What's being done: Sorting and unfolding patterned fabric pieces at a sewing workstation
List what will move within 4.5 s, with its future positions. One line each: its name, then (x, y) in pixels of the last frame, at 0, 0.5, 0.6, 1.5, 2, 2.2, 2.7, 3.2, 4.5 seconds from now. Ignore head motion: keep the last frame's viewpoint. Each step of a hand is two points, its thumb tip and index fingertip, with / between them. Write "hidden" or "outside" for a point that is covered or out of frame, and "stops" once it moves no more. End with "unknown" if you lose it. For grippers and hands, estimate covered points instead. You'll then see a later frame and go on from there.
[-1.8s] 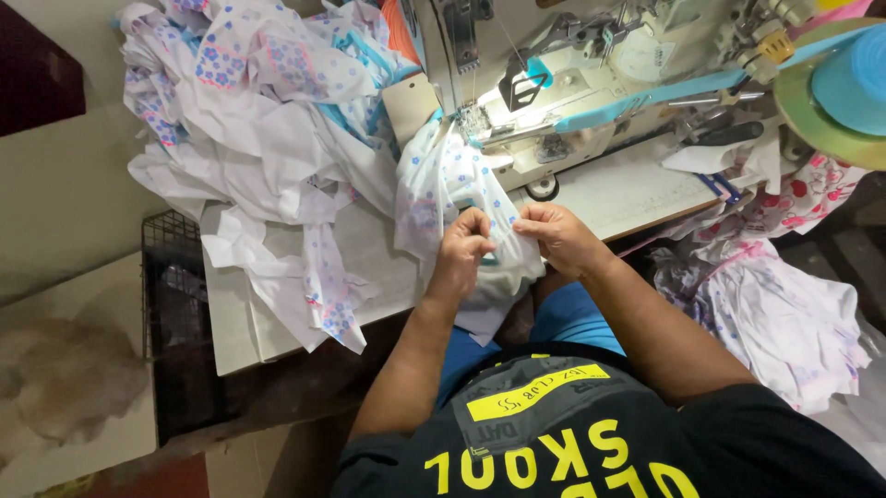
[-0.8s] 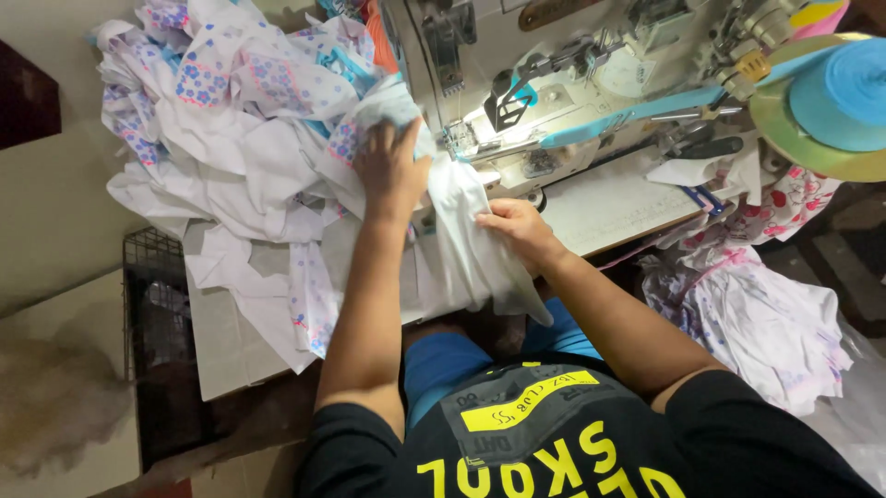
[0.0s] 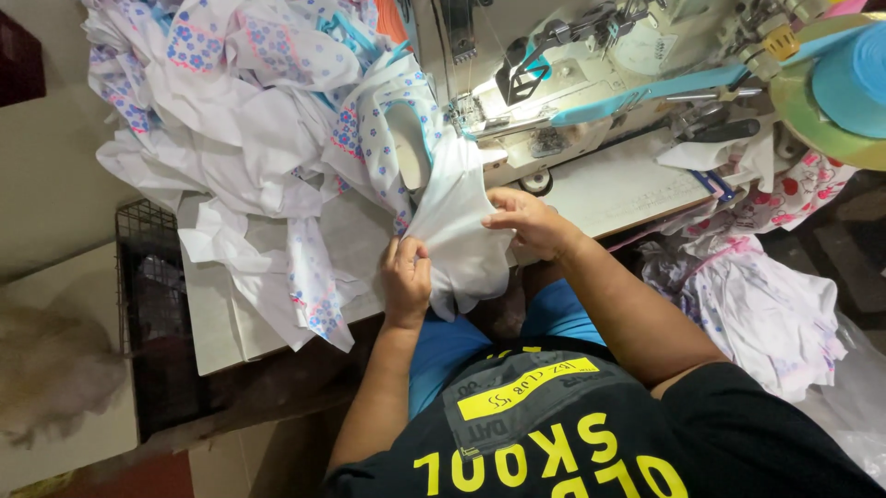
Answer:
white floral garment with blue trim: (436, 194) (430, 189) (428, 188) (387, 150) (383, 115) (383, 115) (383, 115) (383, 115) hidden
white floral garment with blue trim: (277, 270) (277, 270) (277, 270) (282, 265) (267, 261) (302, 325) (364, 262) (439, 241) (444, 178)
left hand: (419, 260)/(421, 261) (417, 255)/(423, 247) (410, 238)/(417, 224) (248, 220)/(217, 202) (202, 253)/(197, 234) (198, 329)/(198, 296) (326, 147)/(327, 141) (437, 164)/(440, 160) (391, 163)/(382, 141)
right hand: (480, 219)/(472, 208) (497, 212)/(497, 191) (493, 201)/(487, 178) (405, 205)/(395, 190) (316, 237)/(290, 190) (286, 274)/(240, 234) (456, 282)/(429, 258) (491, 244)/(481, 224) (509, 229)/(509, 237)

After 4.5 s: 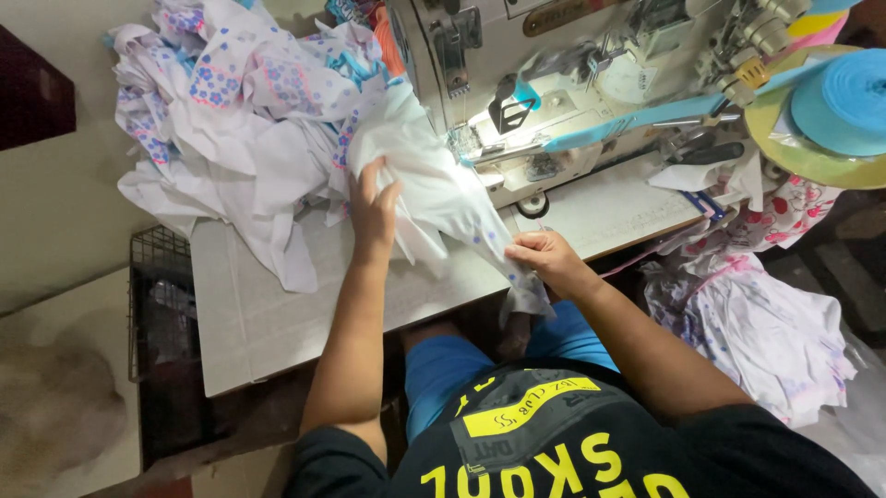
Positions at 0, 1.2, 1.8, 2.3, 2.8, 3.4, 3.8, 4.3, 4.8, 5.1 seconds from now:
white floral garment with blue trim: (443, 201) (490, 247) (445, 233) (417, 177) (398, 154) (377, 134) (431, 243) (399, 287) (389, 266) (420, 256)
left hand: (393, 188)/(385, 168) (438, 250)/(439, 248) (430, 264)/(427, 239) (401, 139)/(398, 114) (438, 184)/(433, 156) (372, 156)/(376, 130) (458, 244)/(454, 214) (428, 284)/(430, 276) (410, 254)/(410, 250) (443, 210)/(448, 181)
right hand: (506, 249)/(506, 256) (626, 210)/(619, 195) (503, 231)/(500, 240) (489, 221)/(492, 231) (483, 211)/(476, 186) (480, 210)/(470, 187) (467, 283)/(456, 276) (371, 286)/(349, 255) (439, 282)/(443, 279) (482, 269)/(490, 278)

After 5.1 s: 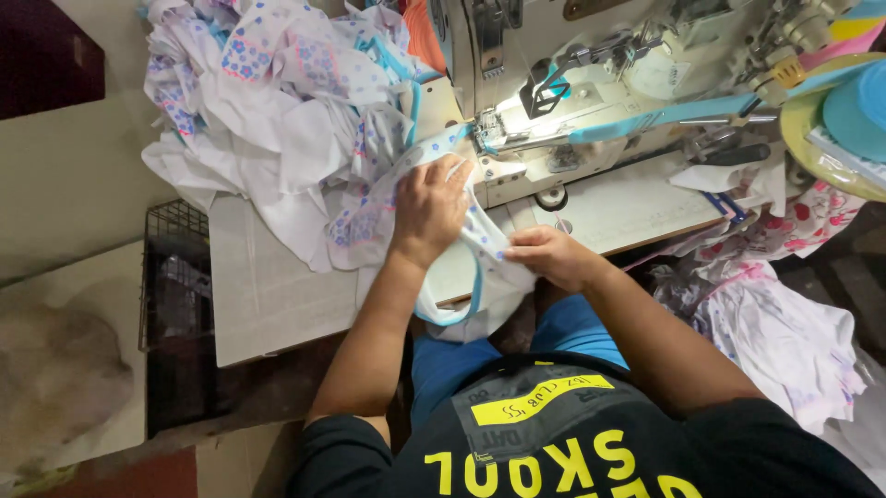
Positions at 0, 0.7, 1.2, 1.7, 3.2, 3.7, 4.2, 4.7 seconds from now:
white floral garment with blue trim: (443, 235) (454, 213) (464, 196) (449, 189) (450, 214) (441, 210) (415, 166) (426, 160)
left hand: (465, 195)/(472, 166) (494, 247)/(493, 232) (449, 162)/(449, 130) (465, 198)/(456, 201) (412, 265)/(415, 253) (405, 244)/(415, 227) (365, 142)/(377, 124) (401, 186)/(376, 160)
right hand: (500, 255)/(508, 264) (539, 225)/(545, 230) (512, 230)/(512, 231) (486, 207)/(490, 198) (494, 217)/(501, 215) (518, 218)/(518, 186) (495, 177)/(486, 173) (525, 229)/(511, 214)

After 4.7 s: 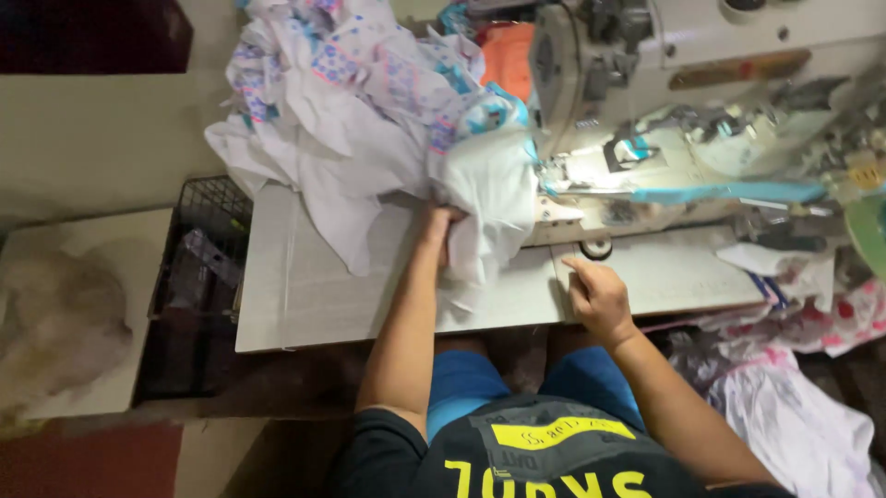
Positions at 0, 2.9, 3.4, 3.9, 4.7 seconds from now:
white floral garment with blue trim: (482, 187) hidden hidden hidden (468, 154)
stack of white floral fabric pieces: hidden (809, 410) outside outside (405, 233)
right hand: (573, 273)/(562, 256) (793, 382)/(785, 384) (867, 414)/(884, 403) (863, 391)/outside (497, 206)/(514, 176)

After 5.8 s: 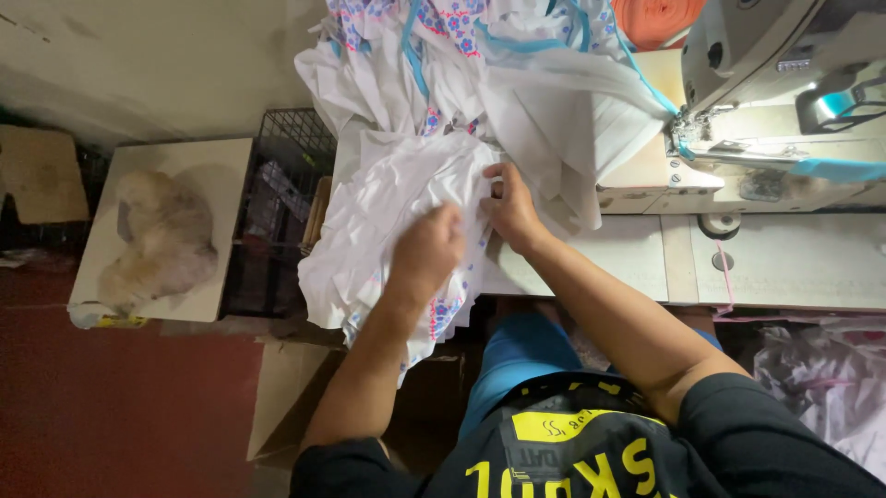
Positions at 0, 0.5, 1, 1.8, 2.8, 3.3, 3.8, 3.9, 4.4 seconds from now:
stack of white floral fabric pieces: (395, 235) (408, 252) stops
white fabric piece with blue flowers: hidden (452, 231) (506, 240) (420, 268) (470, 245) (477, 239) (567, 247) (592, 241) (623, 350)
left hand: (455, 238)/(454, 221) (317, 165)/(317, 164) (536, 323)/(534, 304) (348, 240)/(355, 220) (415, 223)/(405, 216) (389, 174)/(380, 164) (385, 191)/(376, 183) (389, 209)/(382, 199) (415, 411)/(409, 412)
right hand: (485, 204)/(487, 177) (536, 203)/(529, 179) (538, 204)/(541, 182) (563, 247)/(527, 215) (551, 237)/(542, 221) (576, 254)/(576, 266) (800, 202)/(772, 211) (830, 197)/(789, 170) outside/(881, 255)

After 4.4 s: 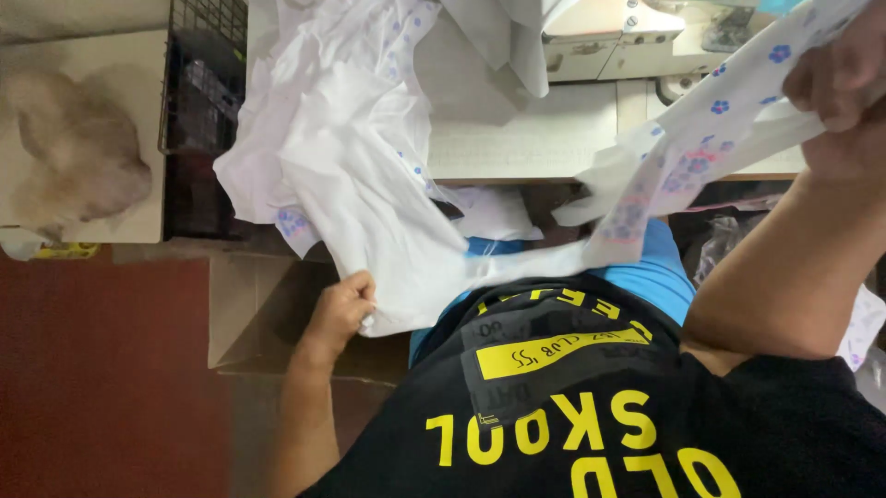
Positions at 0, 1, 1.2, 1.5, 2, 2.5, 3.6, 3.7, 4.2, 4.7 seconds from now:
white fabric piece with blue flowers: (581, 242) (537, 254) (472, 271) (473, 260) stops
white fabric piece with blue flowers: hidden (357, 132) (357, 132) (391, 135) (361, 143) (472, 162) (620, 85) (620, 77) (601, 48) outside
left hand: (366, 306)/(360, 307) (410, 307)/(427, 296) (393, 247)/(390, 227) (360, 99)/(361, 92) outside (437, 135)/(422, 129) (634, 46)/outside (642, 41)/outside (501, 90)/(511, 64) outside
right hand: outside/(854, 84) (626, 269)/(611, 241) (568, 265)/(572, 255) (476, 198)/(476, 188) (414, 151)/(405, 139) (510, 171)/(515, 178) (634, 144)/(636, 157) (639, 140)/(638, 155) (627, 116)/(624, 128) (629, 56)/(627, 69)

